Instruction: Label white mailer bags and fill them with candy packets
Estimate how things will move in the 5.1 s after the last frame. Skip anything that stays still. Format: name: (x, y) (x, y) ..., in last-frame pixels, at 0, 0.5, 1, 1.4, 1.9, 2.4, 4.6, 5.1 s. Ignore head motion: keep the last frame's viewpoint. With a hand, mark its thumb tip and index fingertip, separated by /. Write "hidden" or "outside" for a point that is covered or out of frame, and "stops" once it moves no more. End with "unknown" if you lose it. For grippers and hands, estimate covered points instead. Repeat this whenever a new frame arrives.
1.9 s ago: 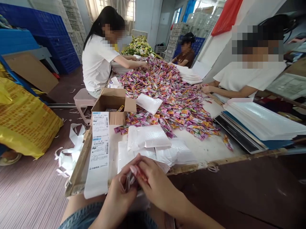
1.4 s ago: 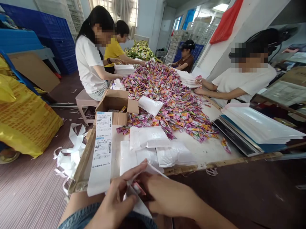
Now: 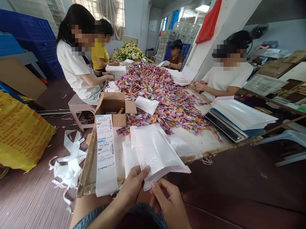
white bubble mailer bag: (158, 154) (154, 153) (148, 158) (147, 160) (149, 160) (175, 120) (170, 123) (170, 123)
white bubble mailer bag: (151, 134) (151, 134) (151, 134) (151, 134) (151, 134) (151, 134) (145, 127) (145, 127)
strip of shipping labels: (106, 153) (106, 153) (106, 153) (106, 153) (106, 153) (106, 153) (99, 161) (122, 154)
left hand: (153, 163)/(152, 173) (145, 162)/(143, 167) (131, 157)/(135, 161) (130, 178)/(141, 171) (137, 158)/(132, 167) (141, 131)/(137, 126) (101, 154)/(104, 150) (125, 159)/(132, 156)
right hand: (152, 182)/(152, 196) (153, 183)/(149, 191) (183, 184)/(180, 167) (168, 171)/(158, 169) (162, 173)/(161, 180) (174, 121)/(177, 130) (131, 167)/(131, 147) (141, 165)/(133, 162)

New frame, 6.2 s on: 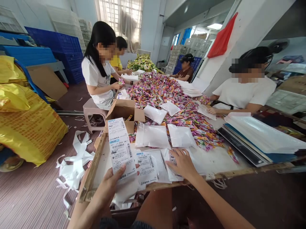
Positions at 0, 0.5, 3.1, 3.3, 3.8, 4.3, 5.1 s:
white bubble mailer bag: (181, 136) (181, 136) (182, 134) (188, 128) (176, 164) (176, 164) (168, 168)
white bubble mailer bag: (153, 136) (154, 133) (147, 162) stops
strip of shipping labels: (121, 156) (118, 159) (124, 163) (122, 159) (120, 159) (120, 169) (125, 164)
left hand: (126, 162)/(128, 159) (120, 167)/(122, 161) (130, 174)/(131, 175) (128, 167)/(130, 165) (128, 176)/(128, 170) (120, 162)/(127, 158) (128, 165)/(129, 167)
right hand: (167, 158)/(168, 149) (170, 136)/(164, 131) (172, 142)/(179, 133) (191, 132)/(191, 128) (157, 177)/(161, 156) (169, 184)/(166, 189) (159, 170)/(161, 144)

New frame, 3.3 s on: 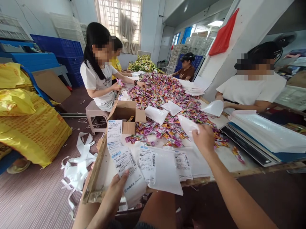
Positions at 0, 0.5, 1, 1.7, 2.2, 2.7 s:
white bubble mailer bag: (190, 128) (177, 165) (177, 165) (170, 169) (165, 171) (164, 175)
strip of shipping labels: (123, 160) (121, 161) (121, 170) (126, 165) stops
left hand: (129, 168)/(132, 167) (129, 178)/(129, 172) (121, 163)/(128, 159) (129, 167)/(131, 168) unknown
right hand: (193, 132)/(193, 128) (158, 178)/(161, 157) (170, 186)/(167, 191) (161, 171)/(162, 145) (154, 146)/(156, 152) (152, 147)/(156, 156)

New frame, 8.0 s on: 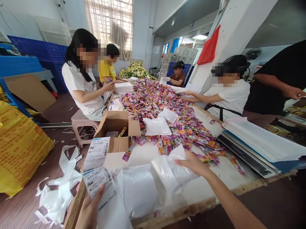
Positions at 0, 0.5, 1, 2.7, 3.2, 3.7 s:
strip of shipping labels: hidden (99, 183) (103, 184) (63, 213) (96, 222) (89, 211)
white bubble mailer bag: (173, 170) (188, 126) (201, 141) (169, 227) stops
right hand: (179, 156)/(179, 152) (189, 124)/(189, 120) (200, 141)/(201, 135) (133, 179)/(137, 179) (115, 210)/(120, 176) (163, 222)/(161, 225)

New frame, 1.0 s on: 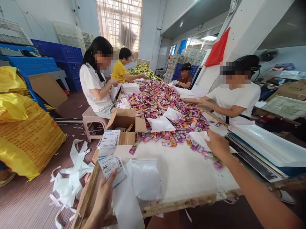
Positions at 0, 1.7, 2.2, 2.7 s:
strip of shipping labels: (113, 169) (84, 187) (112, 193) (106, 184)
white bubble mailer bag: (204, 141) (171, 193) stops
left hand: (114, 168)/(116, 164) (84, 182)/(89, 173) (114, 199)/(117, 184) (109, 183)/(112, 173)
right hand: (203, 140)/(204, 135) (142, 163)/(144, 164) (125, 189)/(128, 163) (166, 194)/(165, 197)

